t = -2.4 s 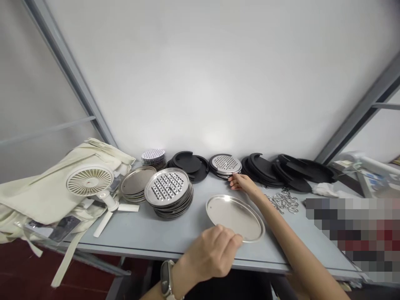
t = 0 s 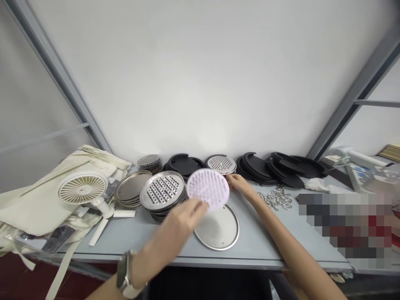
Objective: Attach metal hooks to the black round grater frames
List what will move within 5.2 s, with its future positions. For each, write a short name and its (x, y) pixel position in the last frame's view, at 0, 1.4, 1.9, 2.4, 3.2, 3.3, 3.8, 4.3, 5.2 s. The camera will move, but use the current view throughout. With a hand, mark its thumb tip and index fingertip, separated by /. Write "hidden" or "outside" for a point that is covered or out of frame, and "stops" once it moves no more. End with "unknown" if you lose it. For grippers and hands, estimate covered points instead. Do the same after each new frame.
lilac perforated disc: (208, 189) (215, 225) (214, 223) (214, 225) (214, 224) (214, 224) (214, 224) hidden hidden
perforated steel grater lid: (162, 190) (162, 190) (162, 190) (162, 190) (163, 188) (163, 188) (165, 180) (220, 216) (214, 221)
left hand: (196, 214)/(211, 209) (197, 245)/(214, 242) (197, 243)/(211, 241) (210, 242)/(208, 249) (174, 205)/(174, 204) (173, 205)/(175, 207) (168, 199)/(173, 198) (195, 215)/(194, 220) (194, 233)/(192, 227)
right hand: (224, 174)/(225, 182) (208, 198)/(215, 201) (209, 199)/(216, 201) (209, 199)/(215, 201) (209, 198)/(216, 201) (209, 199)/(215, 201) (209, 199)/(215, 201) (240, 185)/(223, 196) (223, 201)/(224, 204)

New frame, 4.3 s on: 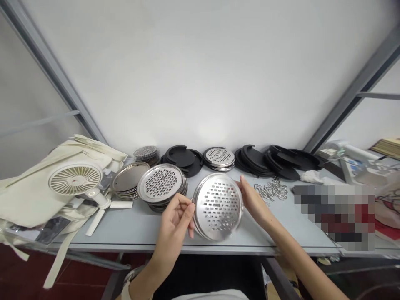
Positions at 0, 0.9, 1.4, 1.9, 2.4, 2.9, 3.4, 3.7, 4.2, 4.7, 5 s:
plain round steel tray: (214, 217) (214, 217) (214, 217) (214, 217) (214, 217) (215, 217) (216, 230) (209, 226) (204, 218) stops
perforated steel grater lid: (218, 206) (212, 211) (215, 211) (214, 211) (215, 211) (216, 211) (217, 222) (210, 218) (204, 210) stops
left hand: (194, 205)/(192, 210) (192, 223)/(190, 217) (192, 225)/(193, 217) (196, 235)/(205, 218) (194, 234)/(204, 218) (193, 235)/(202, 218) (201, 242)/(210, 232) (190, 232)/(202, 225) (182, 222)/(189, 213) stops
right hand: (238, 176)/(221, 186) (221, 192)/(221, 195) (224, 192)/(224, 195) (225, 192)/(224, 195) (224, 191)/(226, 199) (225, 191)/(225, 196) (224, 197)/(219, 198) (224, 192)/(217, 199) (222, 212)/(214, 200) (223, 209)/(216, 201) (224, 209)/(218, 200)

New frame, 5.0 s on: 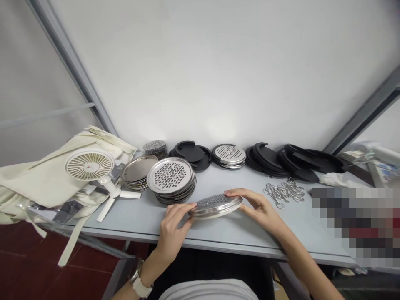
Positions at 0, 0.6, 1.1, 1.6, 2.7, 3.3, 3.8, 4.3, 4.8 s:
plain round steel tray: (216, 210) (220, 214) (225, 208) (225, 208) hidden (247, 193) (255, 204) (236, 212) (232, 211)
perforated steel grater lid: (216, 203) (220, 209) (224, 203) (224, 203) (230, 195) (246, 189) (254, 199) (237, 208) (233, 208)
black round grater frame: (189, 152) (189, 152) (189, 152) (186, 145) (220, 220) (227, 210) (222, 209) stops
left hand: (192, 213)/(196, 206) (200, 223)/(210, 216) (209, 226)/(217, 213) (206, 228)/(210, 204) (205, 216)/(210, 219) (209, 209)/(215, 215) (207, 211)/(201, 195) (211, 231)/(200, 200) (210, 231)/(199, 200)
right hand: (236, 205)/(229, 196) (241, 194)/(231, 181) (206, 159)/(200, 157) (178, 146)/(182, 146) (239, 186)/(239, 186) (255, 173)/(259, 182) (269, 184)/(270, 182) (250, 209)/(249, 194) (246, 235)/(242, 190)

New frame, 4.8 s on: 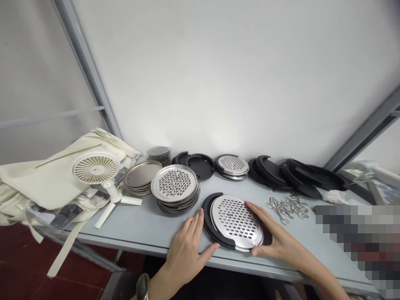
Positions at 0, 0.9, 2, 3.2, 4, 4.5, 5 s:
perforated steel grater lid: (238, 221) (231, 220) (231, 215) (233, 186) hidden hidden hidden
black round grater frame: (227, 222) (227, 221) (227, 217) (236, 208) (234, 223) (220, 211) (220, 211)
left hand: (214, 245)/(203, 211) (214, 243)/(204, 211) (199, 239)/(216, 219) (221, 208)/(216, 212) (233, 245)/(231, 217) (207, 232)/(223, 227) (223, 250)/(226, 224)
right hand: (252, 251)/(247, 203) (247, 248)/(237, 198) (258, 209)/(252, 212) (264, 208)/(260, 202) (253, 212)/(249, 208) (256, 218)/(253, 230) (306, 198)/(306, 201)

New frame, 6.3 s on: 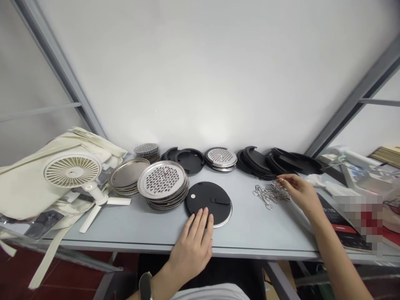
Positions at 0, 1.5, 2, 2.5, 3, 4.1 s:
black round grater frame: (208, 203) (208, 203) (209, 204) (214, 206) stops
small metal hook: (278, 181) (229, 193) (229, 199) (233, 195) stops
left hand: (209, 239)/(213, 217) (209, 240)/(213, 217) (220, 225)/(218, 219) (236, 219)/(233, 218) (235, 198)/(232, 194) (235, 201)/(235, 193)
right hand: (280, 179)/(278, 178) (233, 194)/(233, 198) (235, 203)/(231, 198) (238, 199)/(230, 193) (239, 199)/(235, 198) (238, 199)/(239, 206)

